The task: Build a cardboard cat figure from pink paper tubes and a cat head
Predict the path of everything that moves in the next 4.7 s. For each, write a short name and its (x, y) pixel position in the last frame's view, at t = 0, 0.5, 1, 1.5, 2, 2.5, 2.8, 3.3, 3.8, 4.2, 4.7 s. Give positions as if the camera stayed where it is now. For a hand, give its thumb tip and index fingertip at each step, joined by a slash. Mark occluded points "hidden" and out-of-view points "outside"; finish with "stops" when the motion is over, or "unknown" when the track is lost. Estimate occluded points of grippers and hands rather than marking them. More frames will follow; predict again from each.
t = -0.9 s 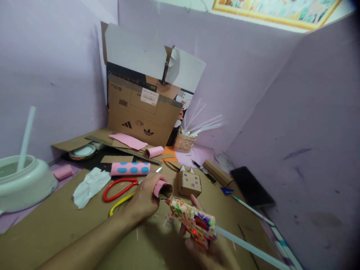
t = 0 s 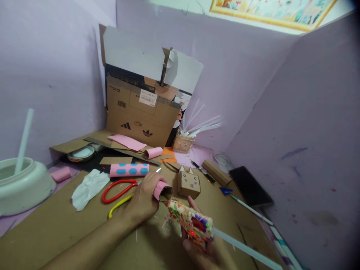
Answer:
floral hot glue gun: (191, 221) (191, 221) (194, 220) (196, 218) (197, 217) (200, 215) (199, 216) (198, 218) (197, 219) (196, 220) (194, 224)
right hand: (182, 239)/(185, 199) (184, 239)/(186, 202) (186, 237)/(190, 201) (188, 236)/(189, 203) (188, 233)/(189, 203) (191, 228)/(191, 201) (191, 228)/(189, 203) (190, 230)/(188, 207) (189, 232)/(189, 210) (189, 234)/(188, 210) (188, 236)/(186, 212)

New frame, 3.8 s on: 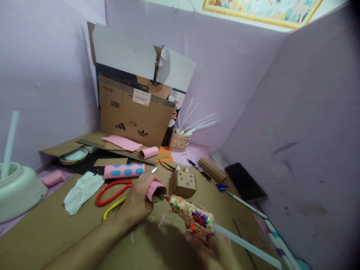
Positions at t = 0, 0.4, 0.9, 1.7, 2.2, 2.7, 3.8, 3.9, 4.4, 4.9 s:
pink tube with blue heart: (156, 192) (157, 192) (157, 192) (160, 194) (159, 191) (162, 198) stops
floral hot glue gun: (192, 217) (191, 218) (189, 222) (188, 224) (203, 211) (196, 213) (195, 216) stops
left hand: (153, 193)/(160, 186) (151, 192)/(160, 185) (152, 193)/(161, 186) (156, 195)/(163, 189) (157, 197)/(165, 190) stops
right hand: (184, 230)/(185, 209) (184, 233)/(183, 208) (183, 234)/(182, 210) (182, 241)/(179, 214) (191, 226)/(189, 213) (189, 225)/(188, 209) (187, 228)/(186, 210) (186, 229)/(186, 211) (185, 233)/(186, 215) (187, 231)/(185, 213)

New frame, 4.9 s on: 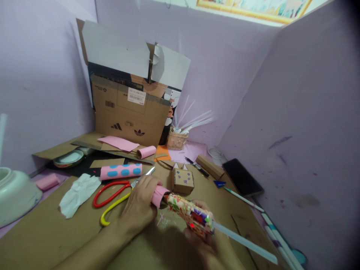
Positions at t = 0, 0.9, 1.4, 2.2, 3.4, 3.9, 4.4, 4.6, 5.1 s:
pink tube with blue heart: (160, 197) (160, 195) (156, 191) (159, 196) (152, 189) (156, 197) (155, 196) (154, 195) (155, 199)
floral hot glue gun: (191, 215) (195, 210) (199, 209) (188, 217) (225, 187) (213, 191) stops
cardboard cat head: (182, 179) (182, 179) (182, 179) (182, 179) (182, 179) (182, 179) (180, 177) (173, 176) (165, 181)
left hand: (154, 197)/(163, 190) (151, 196)/(161, 189) (151, 195)/(160, 188) (154, 197)/(164, 193) (160, 197)/(159, 184) (165, 209)/(163, 197) unknown
right hand: (185, 228)/(183, 211) (187, 223)/(187, 202) (189, 224)/(188, 205) (182, 235)/(180, 213) (212, 194)/(212, 192) (213, 196)/(216, 203) (187, 175)/(186, 184) (178, 178)/(182, 180) (166, 200)/(169, 181)

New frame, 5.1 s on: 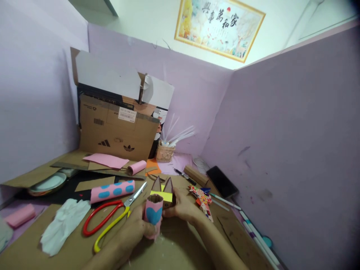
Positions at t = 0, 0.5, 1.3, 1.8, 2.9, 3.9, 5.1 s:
pink tube with blue heart: (153, 214) (160, 226) (166, 221) (165, 221) (162, 228) (172, 205) (176, 207)
cardboard cat head: (162, 195) (179, 183) (172, 196) (170, 199) (171, 202) (151, 189) (147, 191)
left hand: (157, 231)/(161, 207) (174, 238)/(167, 226) (177, 234)/(177, 211) (177, 233)/(180, 212) (156, 226)/(154, 184) (149, 193)/(143, 173) (141, 191)/(142, 180)
right hand: (162, 214)/(164, 194) (184, 182)/(180, 183) (179, 203)/(181, 182) (174, 208)/(176, 188) (174, 213)/(174, 191) (169, 207)/(171, 198) (167, 224)/(172, 198)

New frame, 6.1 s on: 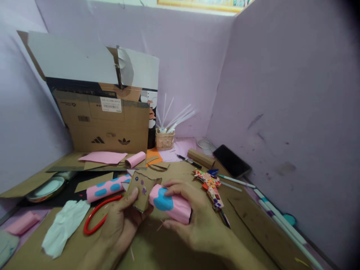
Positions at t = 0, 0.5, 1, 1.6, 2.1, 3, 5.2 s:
pink tube with blue heart: (170, 204) (173, 208) (173, 208) (173, 208) (169, 197) (162, 215) (174, 212)
cardboard cat head: (142, 191) (144, 194) (145, 194) (144, 194) (139, 186) (131, 191) (182, 187)
left hand: (141, 189)/(142, 178) (143, 191)/(144, 180) (145, 192)/(145, 178) (144, 191)/(146, 181) (141, 186)/(140, 174) (125, 203)/(131, 177) (184, 221)/(182, 196)
right hand: (166, 225)/(164, 194) (169, 220)/(167, 201) (169, 221)/(167, 201) (170, 220)/(168, 200) (165, 214)/(170, 186) (155, 242)/(155, 224) (177, 203)/(182, 181)

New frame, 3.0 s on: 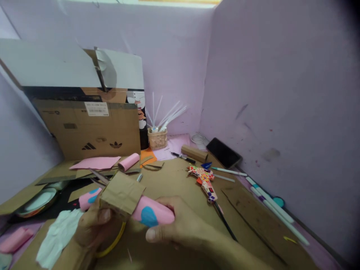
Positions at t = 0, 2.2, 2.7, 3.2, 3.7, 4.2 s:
pink tube with blue heart: (153, 214) (168, 209) (168, 211) (168, 211) (168, 206) (168, 210)
cardboard cat head: (121, 194) (171, 185) (171, 190) (174, 185) (182, 172) (181, 176)
left hand: (113, 207)/(121, 181) (178, 217)/(175, 193) (176, 217)/(180, 201) (181, 220)/(180, 202) (155, 191)/(172, 196) (155, 192)/(166, 206)
right hand: (146, 241)/(147, 224) (167, 200)/(172, 178) (163, 212)/(167, 180) (167, 205)/(172, 177) (179, 169)/(180, 162) (175, 177)/(175, 167)

